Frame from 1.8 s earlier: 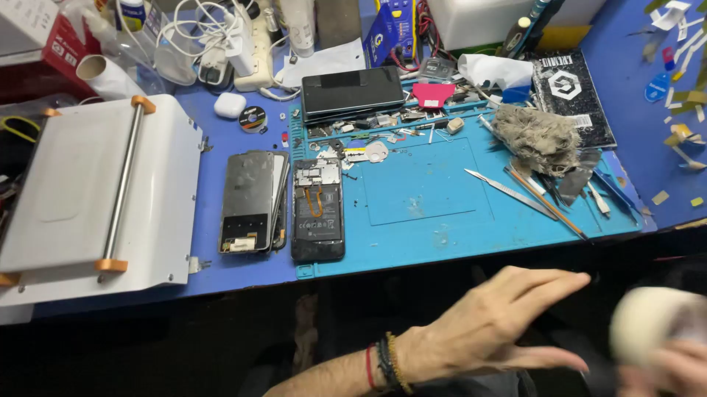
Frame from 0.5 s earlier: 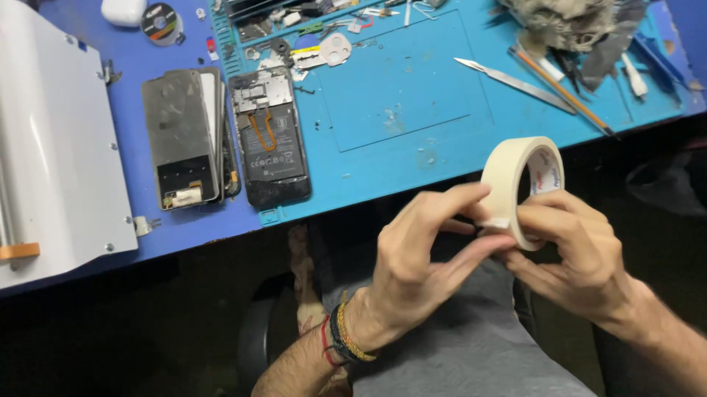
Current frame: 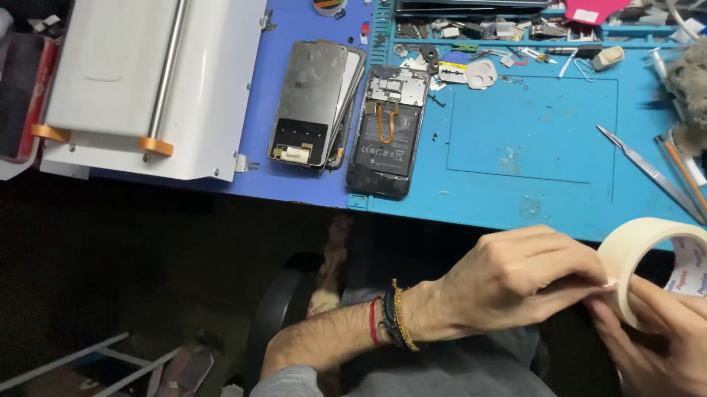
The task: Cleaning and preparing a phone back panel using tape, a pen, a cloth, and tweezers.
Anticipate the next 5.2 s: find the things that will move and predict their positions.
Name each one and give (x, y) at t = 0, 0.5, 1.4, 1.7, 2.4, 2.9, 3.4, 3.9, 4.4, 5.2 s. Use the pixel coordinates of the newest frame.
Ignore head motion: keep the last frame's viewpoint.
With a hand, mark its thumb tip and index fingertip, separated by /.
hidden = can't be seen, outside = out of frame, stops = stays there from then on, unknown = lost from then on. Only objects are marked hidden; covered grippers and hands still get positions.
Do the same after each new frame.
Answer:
masking tape roll: (656, 270) (664, 288) (659, 246) (672, 247) (704, 236) outside outside outside stops
strip of masking tape: hidden (602, 291) (530, 243) (549, 242) (597, 238) (496, 168) (503, 234) (528, 259) (543, 245) (633, 229)
left hand: (596, 283)/(599, 276) (577, 282)/(583, 275) (590, 285)/(577, 179) (583, 253)/(590, 236) (596, 249)/(584, 240) (515, 155)/(507, 153) (532, 240)/(526, 220) (549, 258)/(576, 253) (514, 260)/(498, 220) (345, 110)/(281, 97)
right hand: (591, 301)/(597, 285) (615, 315)/(602, 280) (573, 253)/(599, 253) (594, 255)/(583, 238) (603, 250)/(601, 238) (664, 315)/(686, 265) outside (542, 256)/(553, 239) (569, 225)/(578, 233) (618, 222)/(649, 210)

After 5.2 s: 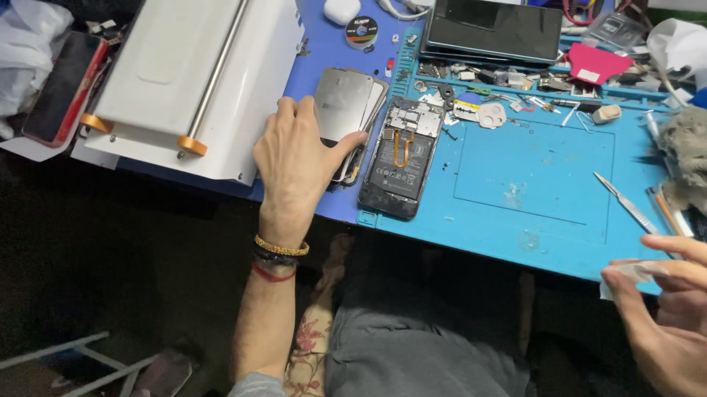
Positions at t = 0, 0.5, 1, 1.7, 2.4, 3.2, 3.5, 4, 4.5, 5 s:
strip of masking tape: (626, 273) (628, 286) (620, 279) (643, 273) (675, 265) (634, 255) (629, 243) (622, 246) (627, 244) (652, 283)
silver-backed phone panel: (339, 119) (341, 113) (410, 125) (673, 235) (648, 203) (632, 203) (631, 203) (627, 206) (636, 209) (668, 215)
left hand: (366, 136)/(310, 117) (350, 120)/(325, 110) (436, 124)/(369, 80) (546, 228)/(539, 155) (614, 206)/(647, 173) (636, 228)/(640, 226) (638, 209)/(642, 205) (636, 208)/(637, 208) (640, 219)/(640, 215) (635, 239)/(662, 229)
right hand: (613, 265)/(642, 257) (612, 284)/(653, 273) (608, 282)/(635, 265) outside (653, 267)/(681, 251) (614, 259)/(705, 239) (606, 249)/outside (596, 251)/(695, 232) (600, 261)/(686, 242) (648, 299)/outside

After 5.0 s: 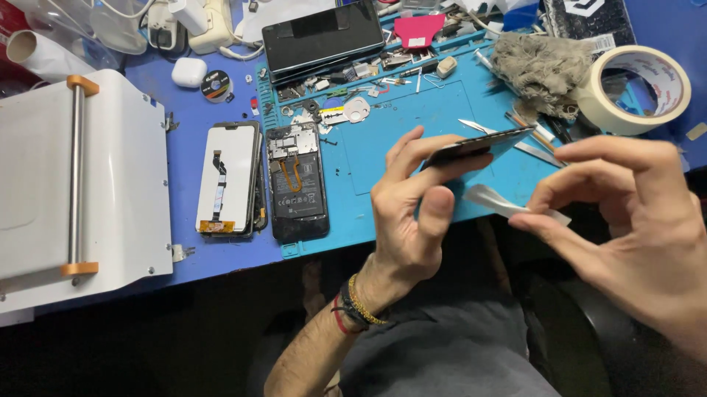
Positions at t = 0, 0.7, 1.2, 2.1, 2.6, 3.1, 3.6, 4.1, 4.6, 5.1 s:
strip of masking tape: (510, 206) (519, 202) (490, 226) (442, 161) (432, 166) (430, 177) (431, 170) (423, 155) (413, 137) (415, 135)
silver-backed phone panel: (475, 152) (479, 174) (448, 156) (435, 147) (435, 150) (435, 141) (435, 143) (432, 144) (423, 137) (424, 137)
left hand: (441, 191)/(486, 162) (485, 188)/(482, 194) (459, 165)/(458, 161) (414, 164)/(420, 125) (444, 160)/(423, 128) (430, 145)/(422, 131) (434, 141)/(427, 93) (437, 155)/(442, 136) (425, 162)/(416, 160) (424, 163)/(417, 170)
right hand: (516, 221)/(574, 152) (520, 208)/(549, 134) (499, 235)/(505, 194) (452, 163)/(480, 156) (440, 157)/(471, 154) (431, 168)/(463, 153) (429, 178)/(470, 168) (431, 171)/(468, 161) (499, 137)/(531, 131) (416, 150)/(422, 99)

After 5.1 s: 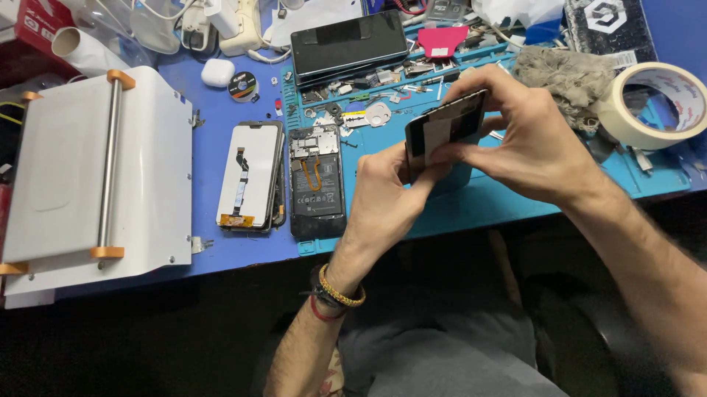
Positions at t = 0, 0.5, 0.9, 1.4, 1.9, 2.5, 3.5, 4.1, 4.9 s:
strip of masking tape: (437, 138) (441, 179) (433, 173) (472, 232) (470, 199) (449, 176) stops
silver-backed phone panel: (445, 141) (457, 204) (462, 171) (474, 203) (440, 200) (430, 185) stops
orange ballpoint pen: (572, 157) (572, 157) (572, 157) (572, 157) (572, 157) (572, 157) (470, 119) (473, 142) (488, 131)
left hand: (446, 165)/(438, 172) (455, 177)/(443, 204) (425, 161)/(404, 134) (469, 244)/(439, 236) (505, 247)/(505, 241) (460, 209)/(436, 155) (440, 209)/(449, 182) (433, 201)/(439, 191) (439, 199)/(440, 194)
right hand: (439, 152)/(448, 102) (469, 131)/(455, 92) (504, 186)/(503, 149) (462, 142)/(470, 107) (460, 181)/(451, 167) (559, 158)/(590, 149) (449, 147)/(466, 129) (444, 167)/(464, 156) (476, 136)/(471, 136)

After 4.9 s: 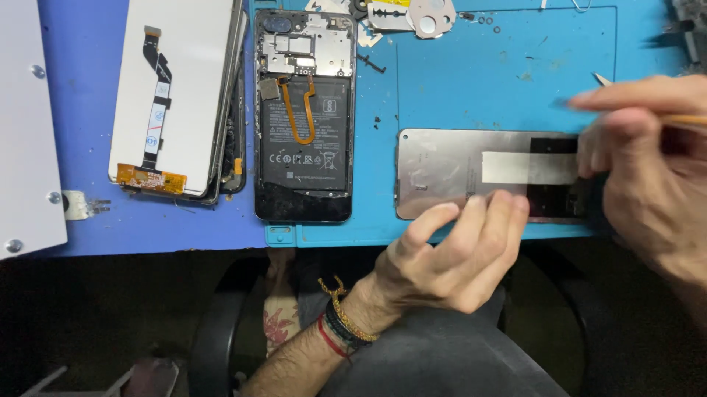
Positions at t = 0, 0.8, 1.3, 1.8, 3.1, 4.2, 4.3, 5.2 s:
strip of masking tape: (529, 168) (546, 193) (563, 164) (599, 136) (559, 168) (537, 168) stops
silver-backed phone panel: (493, 175) (511, 195) (525, 163) (567, 116) (521, 171) (508, 177) stops
orange ballpoint pen: (679, 119) (623, 162) (658, 141) (700, 127) (628, 139) (634, 121) (637, 126) (627, 133)
left hand: (522, 212)/(523, 202) (488, 290)/(502, 300) (485, 289)/(504, 279) (493, 273)/(508, 270) (529, 231)/(544, 201) (538, 223)/(540, 209) (539, 223)/(542, 208) (539, 217)/(540, 207)
right hand: (628, 115)/(584, 101) (528, 211)/(589, 173) (574, 152)/(633, 137) (609, 134)/(659, 110) (577, 161)/(580, 144) (531, 150)/(599, 116) (544, 134)/(591, 119) (530, 147)/(562, 145)

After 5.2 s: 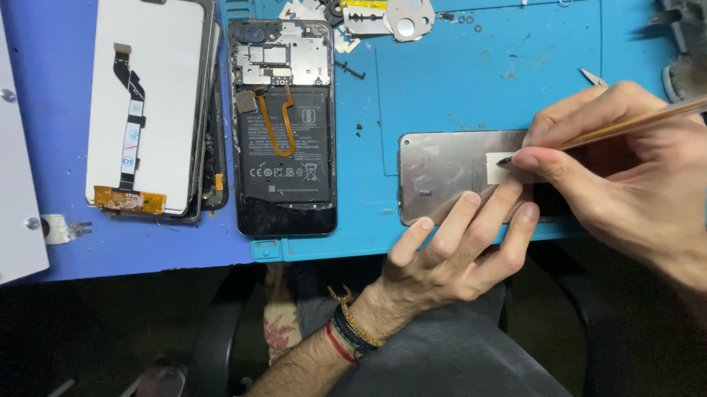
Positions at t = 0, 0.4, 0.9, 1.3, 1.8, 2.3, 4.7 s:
orange ballpoint pen: (613, 129) (622, 125) (627, 121) (630, 127) (637, 120) (644, 122) (681, 53)
left hand: (528, 218)/(527, 209) (529, 221)/(527, 210) (529, 220)/(529, 211) (529, 220)/(529, 211) (528, 218)/(530, 209) (528, 219)/(530, 211) (516, 238)/(535, 223)
right hand: (516, 146)/(549, 143) (525, 137)/(557, 140) (538, 136)/(572, 134) (534, 143)/(567, 141) (540, 134)/(578, 139) (542, 140)/(581, 141) (667, 109)/outside

